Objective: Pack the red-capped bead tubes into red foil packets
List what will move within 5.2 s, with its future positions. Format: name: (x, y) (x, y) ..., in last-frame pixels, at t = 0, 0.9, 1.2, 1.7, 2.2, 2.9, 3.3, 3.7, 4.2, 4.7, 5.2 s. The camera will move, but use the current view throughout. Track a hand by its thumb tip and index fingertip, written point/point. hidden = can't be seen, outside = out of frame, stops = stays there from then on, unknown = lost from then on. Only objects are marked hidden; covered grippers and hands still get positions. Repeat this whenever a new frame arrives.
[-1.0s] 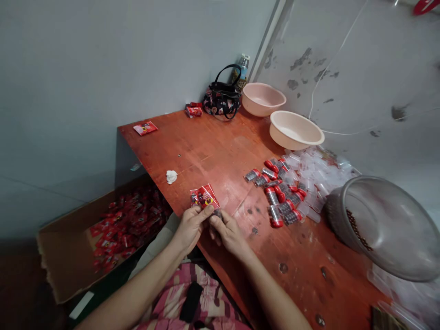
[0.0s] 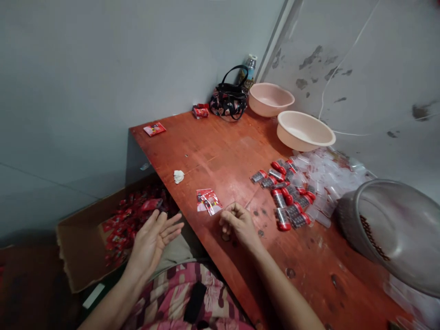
red foil packet: (212, 203) (217, 201) (204, 200) (204, 203) (199, 201) (196, 192) (195, 192) (203, 193) (208, 192) (210, 193) (210, 197)
red-capped bead tube: (258, 176) (258, 176) (258, 176) (258, 176) (258, 175) (214, 208) (213, 210) (212, 209) (215, 209) (216, 207) hidden
left hand: (169, 214)/(168, 207) (214, 206)/(211, 193) (205, 201)/(207, 206) (204, 203)/(204, 204) (201, 203)/(200, 207) (196, 193)/(196, 191) (198, 193)/(198, 193) (204, 195)/(205, 195) (212, 201)/(214, 206) (216, 204)/(219, 209) (216, 207)/(218, 212)
right hand: (221, 212)/(225, 216) (223, 197)/(227, 190) (219, 195)/(225, 189) (213, 196)/(215, 192) (257, 172)/(265, 173) (214, 219)/(215, 217) (213, 218)/(214, 217) (212, 216)/(214, 216) (214, 216)/(215, 216) (216, 214)/(217, 217) (218, 213)/(221, 213)

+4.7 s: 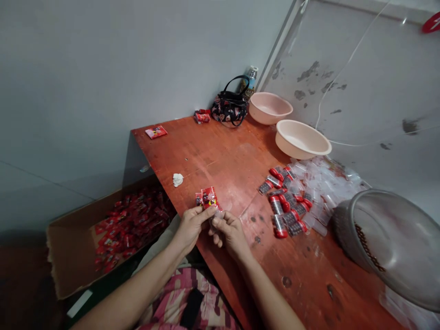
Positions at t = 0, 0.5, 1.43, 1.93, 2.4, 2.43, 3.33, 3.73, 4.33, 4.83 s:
red foil packet: hidden hidden (207, 201) (207, 204) (212, 211) (212, 211) (199, 200) (189, 198) (175, 191) (180, 188)
red-capped bead tube: hidden hidden hidden hidden hidden hidden hidden hidden (213, 145) (199, 197)
left hand: (215, 209)/(218, 214) (215, 212)/(216, 218) (213, 211)/(216, 202) (212, 211)/(208, 194) (214, 214)/(212, 212) (214, 214)/(212, 212) (199, 202)/(200, 200) (187, 201)/(189, 198) (173, 191)/(173, 190) (179, 187)/(178, 186)
right hand: (214, 219)/(216, 222) (216, 218)/(219, 218) (227, 210)/(226, 215) (223, 199)/(227, 193) (275, 196)/(283, 189) (281, 196)/(291, 189) (257, 176)/(254, 174) (236, 150)/(231, 148) (215, 148)/(216, 147) (204, 208)/(201, 210)

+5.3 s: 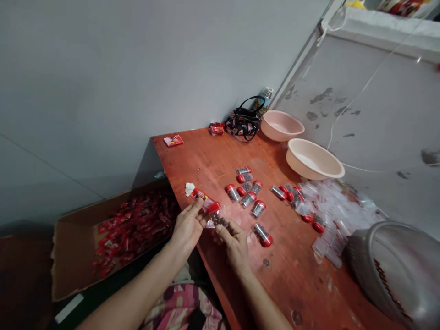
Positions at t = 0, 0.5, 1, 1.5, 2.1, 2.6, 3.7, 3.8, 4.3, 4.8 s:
red foil packet: (202, 199) (210, 197) (212, 197) (212, 199) (211, 215) hidden hidden hidden hidden hidden
red-capped bead tube: (217, 214) (219, 218) (221, 219) (221, 220) (216, 228) hidden hidden hidden hidden hidden
red foil packet: hidden hidden hidden hidden hidden (213, 216) (201, 216) (201, 218) (196, 209) (205, 206)
red-capped bead tube: (232, 193) (232, 193) (232, 193) (232, 193) (232, 193) (232, 193) (232, 193) (232, 193) (233, 189) (216, 221)
left hand: (203, 201)/(202, 199) (216, 206)/(215, 203) (219, 207)/(218, 210) (220, 207)/(222, 211) (216, 227)/(217, 231) (213, 225)/(213, 209) (200, 216)/(203, 218) (199, 216)/(201, 218) (196, 207)/(195, 210) (204, 205)/(204, 205)
right hand: (219, 226)/(217, 226) (221, 227)/(218, 229) (221, 226)/(218, 228) (222, 227)/(219, 228) (213, 235)/(222, 239) (225, 219)/(224, 231) (215, 214)/(219, 208) (215, 217)/(219, 211) (234, 194)/(235, 196) (217, 230)/(214, 234)

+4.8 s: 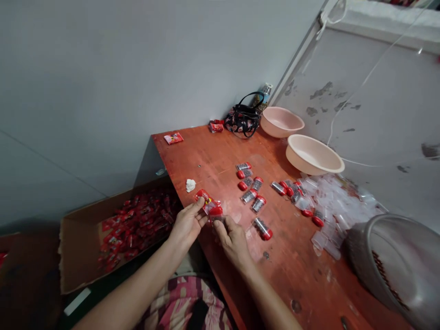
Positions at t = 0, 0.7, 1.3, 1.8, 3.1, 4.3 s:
red foil packet: (205, 201) (214, 198) (208, 196) (179, 196) hidden hidden
red-capped bead tube: (263, 228) (263, 228) (263, 228) (263, 228) hidden (222, 229)
left hand: (204, 200)/(204, 199) (217, 209)/(220, 219) (211, 204)/(213, 208) (185, 209)/(190, 208) (218, 218)/(217, 222) (213, 210)/(213, 212)
right hand: (217, 223)/(215, 227) (221, 216)/(215, 226) (220, 219)/(218, 211) (224, 213)/(226, 212) (247, 216)/(239, 209) (220, 240)/(222, 240)

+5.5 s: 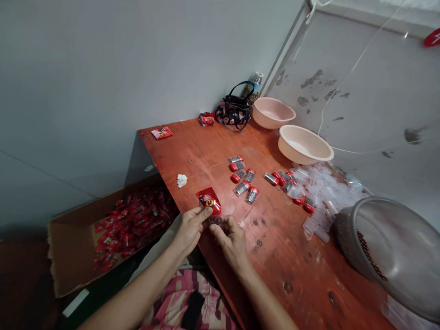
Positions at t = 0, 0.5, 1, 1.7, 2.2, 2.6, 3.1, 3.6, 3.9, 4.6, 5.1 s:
red foil packet: hidden hidden hidden hidden (206, 204) (212, 203) (196, 205) (199, 207) (195, 205) (198, 200) (200, 198)
red-capped bead tube: (242, 188) (242, 188) (242, 188) (242, 188) (242, 188) (242, 188) (242, 188) (242, 188) (240, 182) (210, 215) (209, 214)
left hand: (212, 209)/(215, 210) (210, 210)/(206, 215) (215, 211)/(217, 218) (211, 217)/(215, 221) (204, 214)/(203, 200) (207, 213)/(211, 202) (198, 207)/(200, 212) (200, 208)/(199, 211) (194, 204)/(195, 203) (200, 199)/(200, 200) (208, 206)/(209, 210)
right hand: (214, 226)/(217, 225) (214, 224)/(215, 222) (216, 223)/(215, 225) (212, 219)/(215, 216) (225, 209)/(224, 212) (218, 205)/(219, 199) (212, 204)/(218, 196) (243, 189)/(245, 191) (237, 187)/(243, 183) (208, 223)/(210, 220) (207, 222)/(211, 219)

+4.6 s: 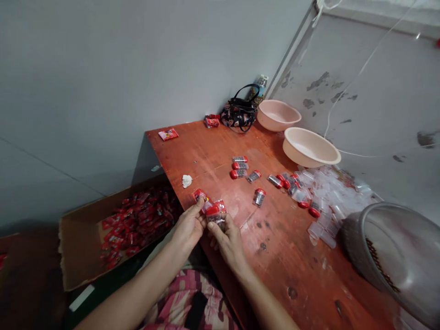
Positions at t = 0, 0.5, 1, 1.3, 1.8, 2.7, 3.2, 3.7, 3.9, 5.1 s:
red foil packet: (202, 201) (205, 198) (211, 199) (211, 199) (211, 204) (172, 195) hidden hidden hidden hidden
red foil packet: (220, 207) (220, 207) (220, 207) (220, 207) (220, 207) (220, 207) (220, 207) (229, 210) (228, 213) (209, 204)
red-capped bead tube: (259, 197) (259, 197) (259, 197) (259, 197) (259, 197) (259, 197) (259, 197) (259, 197) (259, 197) (220, 218)
left hand: (205, 200)/(205, 201) (213, 207)/(213, 210) (216, 210)/(218, 217) (215, 209)/(216, 215) (214, 214)/(218, 222) (179, 209)/(186, 207) (218, 216)/(223, 209) (220, 215)/(219, 207) (222, 213)/(223, 217) (210, 202)/(209, 202)
right hand: (212, 223)/(214, 221) (212, 223)/(215, 220) (214, 219)/(216, 223) (215, 220)/(217, 223) (215, 222)/(217, 226) (224, 208)/(224, 209) (235, 209)/(233, 210) (227, 204)/(229, 198) (234, 200)/(236, 199) (219, 226)/(218, 227)

